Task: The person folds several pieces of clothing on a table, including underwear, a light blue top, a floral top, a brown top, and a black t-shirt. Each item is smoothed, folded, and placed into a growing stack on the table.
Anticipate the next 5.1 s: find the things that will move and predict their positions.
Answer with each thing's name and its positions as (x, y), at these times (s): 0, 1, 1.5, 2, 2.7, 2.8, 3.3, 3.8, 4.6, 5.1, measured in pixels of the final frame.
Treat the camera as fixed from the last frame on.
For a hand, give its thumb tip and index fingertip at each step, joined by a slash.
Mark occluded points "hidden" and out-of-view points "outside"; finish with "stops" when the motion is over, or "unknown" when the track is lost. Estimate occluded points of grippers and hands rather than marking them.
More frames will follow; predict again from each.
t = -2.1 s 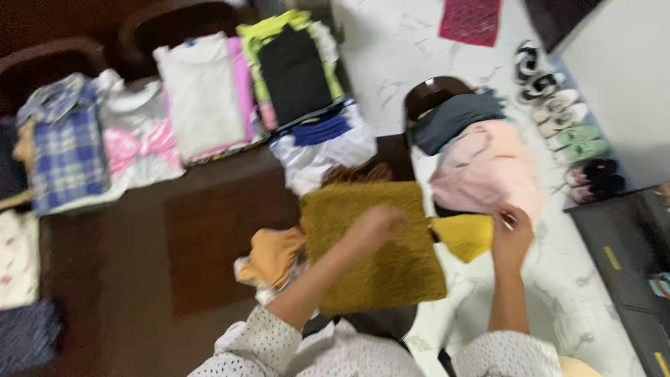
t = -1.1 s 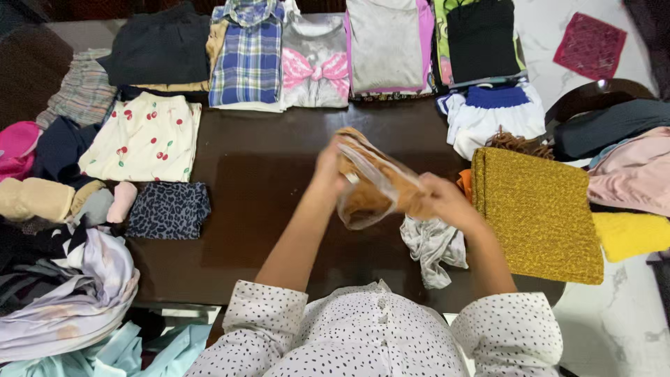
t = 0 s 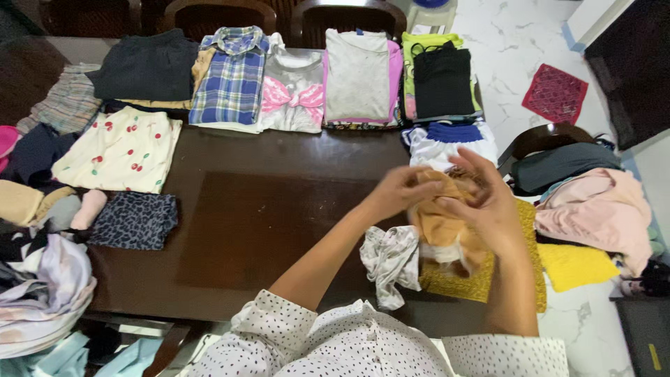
orange underwear: (448, 220) (307, 152) stops
white floral underwear: (390, 262) (405, 245) (383, 187) (320, 165) (277, 209) (264, 243) (278, 186) (304, 223) (303, 236) (298, 226)
left hand: (431, 186)/(438, 181) (397, 212)/(412, 224) (327, 162)/(331, 162) (262, 154)/(264, 136) (254, 161)/(264, 165) (263, 177)/(269, 181) (235, 180)/(229, 182) (257, 254)/(267, 250) (253, 194)/(258, 190) (250, 231)/(261, 198)
right hand: (446, 205)/(462, 156) (403, 193)/(419, 210) (421, 199)/(420, 180) (372, 172)/(373, 169) (280, 212)/(287, 195) (267, 200)/(274, 171) (338, 192)/(350, 194) (295, 260)/(292, 249) (339, 269)/(352, 272) (317, 222)/(342, 221)

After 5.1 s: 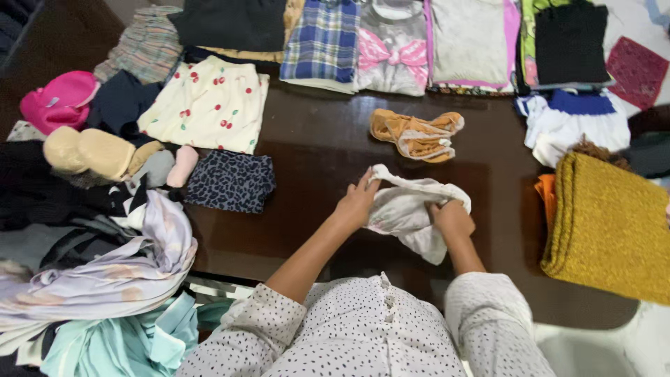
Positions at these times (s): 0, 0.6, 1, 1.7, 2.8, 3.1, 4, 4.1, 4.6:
white floral underwear: (415, 212) (403, 177) (407, 189) (458, 169) (442, 183) (409, 186) (427, 179) stops
left hand: (363, 212)/(377, 178) (320, 150)/(327, 145) (394, 169)/(401, 150) (356, 143)/(348, 132) (349, 148)/(373, 127) (353, 129)/(359, 104) (321, 139)/(329, 137) (318, 142)/(327, 134) (318, 127)/(329, 128)
right hand: (429, 208)/(454, 209) (495, 173)/(479, 167) (466, 168)/(468, 172) (593, 206)/(593, 190) (531, 196)/(540, 195) (481, 231)/(485, 196) (536, 202)/(549, 189) (529, 218)/(537, 207) (544, 180)/(559, 175)

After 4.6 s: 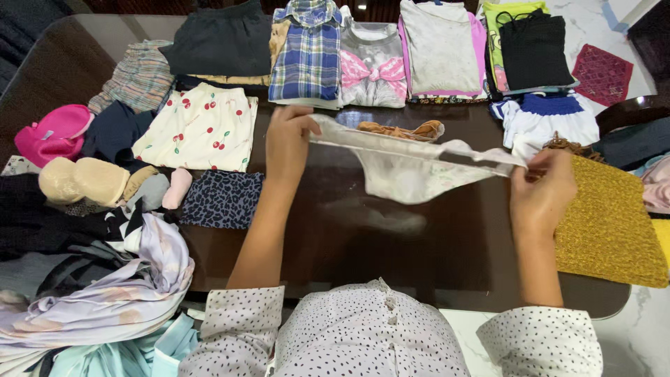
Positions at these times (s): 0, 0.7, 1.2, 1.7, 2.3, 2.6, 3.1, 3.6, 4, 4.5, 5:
white floral underwear: (412, 168) (385, 215) (402, 177) (384, 157) (380, 216) (377, 212) (371, 206) (375, 204) (372, 206) (371, 201) (380, 203)
left hand: (307, 131)/(317, 132) (317, 233)/(322, 211) (313, 178)/(316, 173) (302, 192)/(301, 175) (304, 236)/(298, 237) (317, 229)/(322, 220) (358, 242)/(360, 236) (366, 240)/(367, 237) (355, 237)/(351, 234) (356, 241)/(356, 232) (350, 234)/(350, 230)
right hand: (519, 166)/(532, 160) (427, 249)/(427, 247) (526, 205)/(542, 199) (495, 211)/(493, 198) (454, 250)/(461, 256) (438, 242)/(451, 230) (404, 252)/(394, 241) (402, 240)/(396, 235) (393, 236)/(388, 231) (398, 243)/(388, 232) (412, 242)/(410, 232)

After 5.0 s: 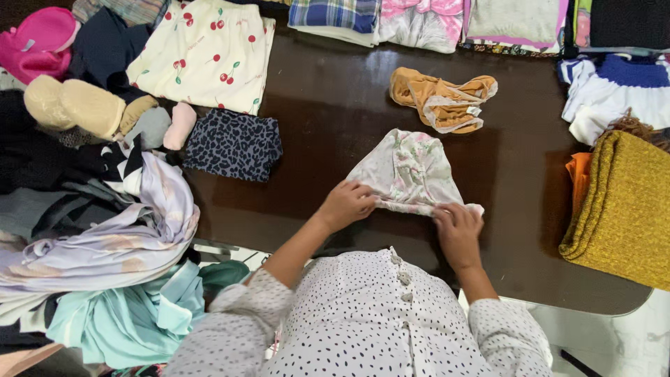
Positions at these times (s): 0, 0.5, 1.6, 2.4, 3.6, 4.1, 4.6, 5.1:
white floral underwear: (408, 176) (409, 176) (404, 167) (406, 151) (448, 155) (480, 182) (476, 184) (470, 182)
left hand: (371, 207)/(371, 203) (347, 186)/(339, 179) (386, 195)/(395, 185) (404, 179)/(411, 166) (437, 148)/(441, 120) (449, 197)/(468, 163) (456, 183)/(449, 155) (455, 180)/(468, 157)
right hand: (438, 222)/(437, 212) (473, 207)/(481, 202) (435, 207)/(434, 192) (424, 172)/(424, 161) (440, 201)/(436, 183) (479, 178)/(498, 172) (478, 186)/(485, 174) (475, 204)/(480, 189)

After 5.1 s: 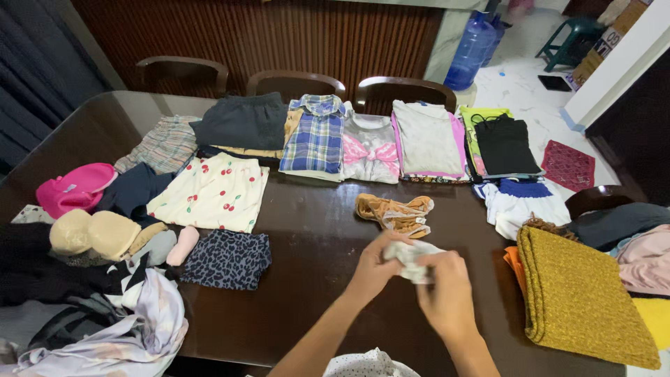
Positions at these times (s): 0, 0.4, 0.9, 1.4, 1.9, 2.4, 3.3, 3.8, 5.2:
white floral underwear: (414, 259) (419, 245) (430, 264) (434, 265) (430, 270) (420, 263) (405, 274) (366, 274) (193, 234)
folded dark leopard-print garment: (226, 260) (226, 260) (226, 260) (226, 260) (226, 260) (226, 260) (226, 260) (226, 260) (228, 236)
left hand: (406, 262)/(410, 243) (402, 252)/(411, 234) (425, 271)/(428, 239) (417, 264)/(427, 235) (418, 268)/(429, 247) (401, 254)/(410, 239) (396, 291)/(396, 257) (356, 289)/(357, 265) (194, 253)/(178, 250)
right hand: (420, 274)/(418, 259) (417, 278)/(405, 260) (444, 271)/(451, 249) (461, 283)/(455, 256) (443, 284)/(453, 280) (426, 285)/(422, 245) (424, 282)/(414, 261) (379, 268)/(370, 258) (222, 267)/(216, 244)

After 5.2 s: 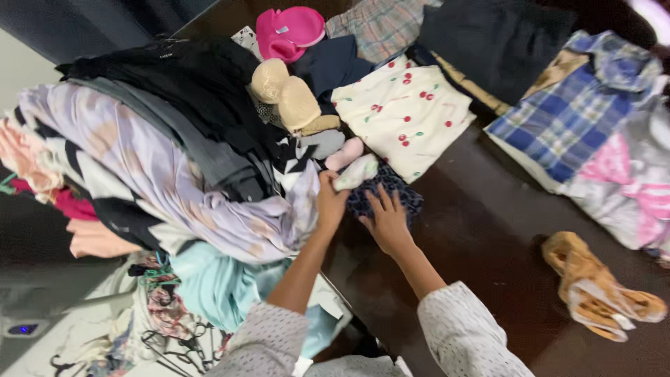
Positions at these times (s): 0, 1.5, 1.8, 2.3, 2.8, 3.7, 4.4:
orange underwear: (595, 288) (563, 296) (589, 304) outside (571, 336) (526, 337) (495, 331)
white floral underwear: (356, 173) (353, 191) stops
folded dark leopard-print garment: (385, 197) (388, 231) stops
left hand: (346, 188)/(336, 178) (582, 314)/(577, 314) (599, 284)/(602, 282) (549, 290)/(563, 299) (492, 236)/(500, 236) (475, 253)/(484, 236) (426, 309)/(429, 302)
right hand: (363, 222)/(369, 195) (604, 339)/(647, 342) (634, 362)/(647, 344) outside outside outside outside

